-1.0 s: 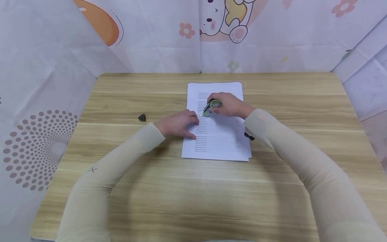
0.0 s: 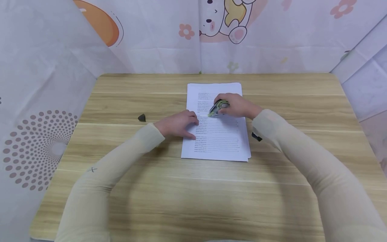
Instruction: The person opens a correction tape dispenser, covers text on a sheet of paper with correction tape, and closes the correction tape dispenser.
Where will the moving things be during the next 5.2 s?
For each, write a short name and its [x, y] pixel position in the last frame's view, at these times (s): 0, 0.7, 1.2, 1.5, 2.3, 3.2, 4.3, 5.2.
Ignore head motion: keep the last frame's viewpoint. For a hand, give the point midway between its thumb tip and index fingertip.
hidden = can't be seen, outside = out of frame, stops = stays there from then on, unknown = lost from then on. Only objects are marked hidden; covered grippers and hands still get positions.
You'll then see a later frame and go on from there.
green and black correction tape dispenser: [218, 107] [223, 107] [223, 107] [223, 108] [226, 108] [231, 111] [232, 127] [228, 131]
right hand: [216, 108] [221, 108] [220, 108] [221, 109] [224, 108] [229, 110] [228, 128] [225, 132]

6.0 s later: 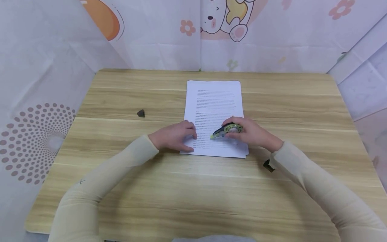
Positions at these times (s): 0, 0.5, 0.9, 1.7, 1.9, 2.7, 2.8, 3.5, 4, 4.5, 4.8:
green and black correction tape dispenser: [227, 130] [228, 133] [228, 136] [229, 138] [229, 138] [226, 141] [226, 140] [230, 140] [233, 140] [238, 140] [241, 141]
right hand: [223, 132] [224, 135] [223, 137] [225, 140] [225, 141] [222, 143] [223, 143] [227, 143] [231, 143] [237, 143] [240, 143]

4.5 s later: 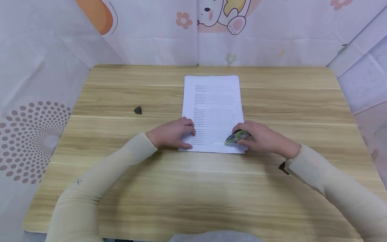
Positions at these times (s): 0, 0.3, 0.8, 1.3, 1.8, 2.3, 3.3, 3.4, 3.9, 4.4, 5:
green and black correction tape dispenser: [237, 136] [240, 137] [247, 137] [248, 136] [249, 131] [249, 129] [251, 125] stops
left hand: [191, 143] [191, 142] [191, 142] [191, 142] [190, 143] [188, 141] [165, 127] [162, 126] [142, 115] [135, 111] [135, 111]
right hand: [236, 139] [239, 139] [245, 138] [246, 138] [246, 133] [246, 129] [249, 121] stops

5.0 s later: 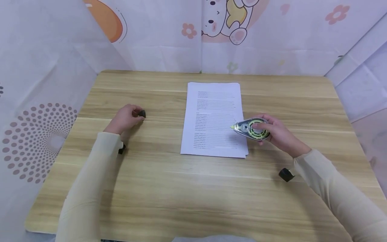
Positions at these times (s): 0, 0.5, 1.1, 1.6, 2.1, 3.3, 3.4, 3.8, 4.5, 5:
green and black correction tape dispenser: [253, 128] [252, 128] [253, 124] [250, 124] [247, 123] [241, 121] [241, 121] [238, 122] [235, 122] [231, 121]
small dark dispenser cap: [142, 114] [145, 111] [160, 112] [170, 112] [176, 114] [186, 117] [187, 117] [189, 118] [195, 119] [200, 120]
left hand: [139, 114] [143, 112] [158, 113] [169, 114] [175, 116] [185, 119] [186, 119] [189, 120] [195, 121] [200, 121]
right hand: [252, 123] [251, 122] [252, 118] [251, 116] [246, 116] [242, 115] [242, 116] [239, 116] [236, 115] [232, 115]

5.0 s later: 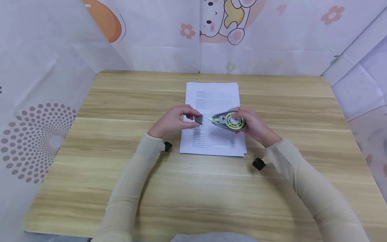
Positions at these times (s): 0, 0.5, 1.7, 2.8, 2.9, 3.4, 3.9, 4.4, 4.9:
green and black correction tape dispenser: [229, 120] [226, 120] [224, 122] [221, 123] [221, 123] [226, 119] [233, 115] [241, 112] [248, 112]
small dark dispenser cap: [199, 119] [201, 120] [206, 122] [204, 120] [204, 119] [209, 114] [216, 107] [225, 102] [233, 101]
left hand: [198, 121] [201, 122] [206, 123] [204, 122] [204, 121] [200, 120] [198, 126] stops
right hand: [230, 115] [227, 114] [224, 115] [223, 118] [223, 118] [228, 114] [235, 111] [242, 107] [249, 108]

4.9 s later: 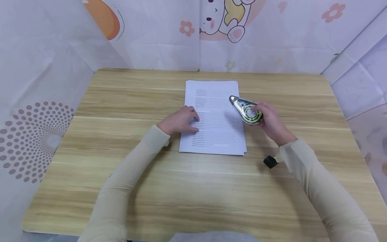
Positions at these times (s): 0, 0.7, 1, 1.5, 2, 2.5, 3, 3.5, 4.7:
green and black correction tape dispenser: [248, 111] [257, 107] [260, 105] stops
small dark dispenser cap: [233, 99] [247, 93] [252, 91] [256, 90] stops
right hand: [250, 106] [262, 103] [264, 101] [265, 99] [267, 98] [268, 98] stops

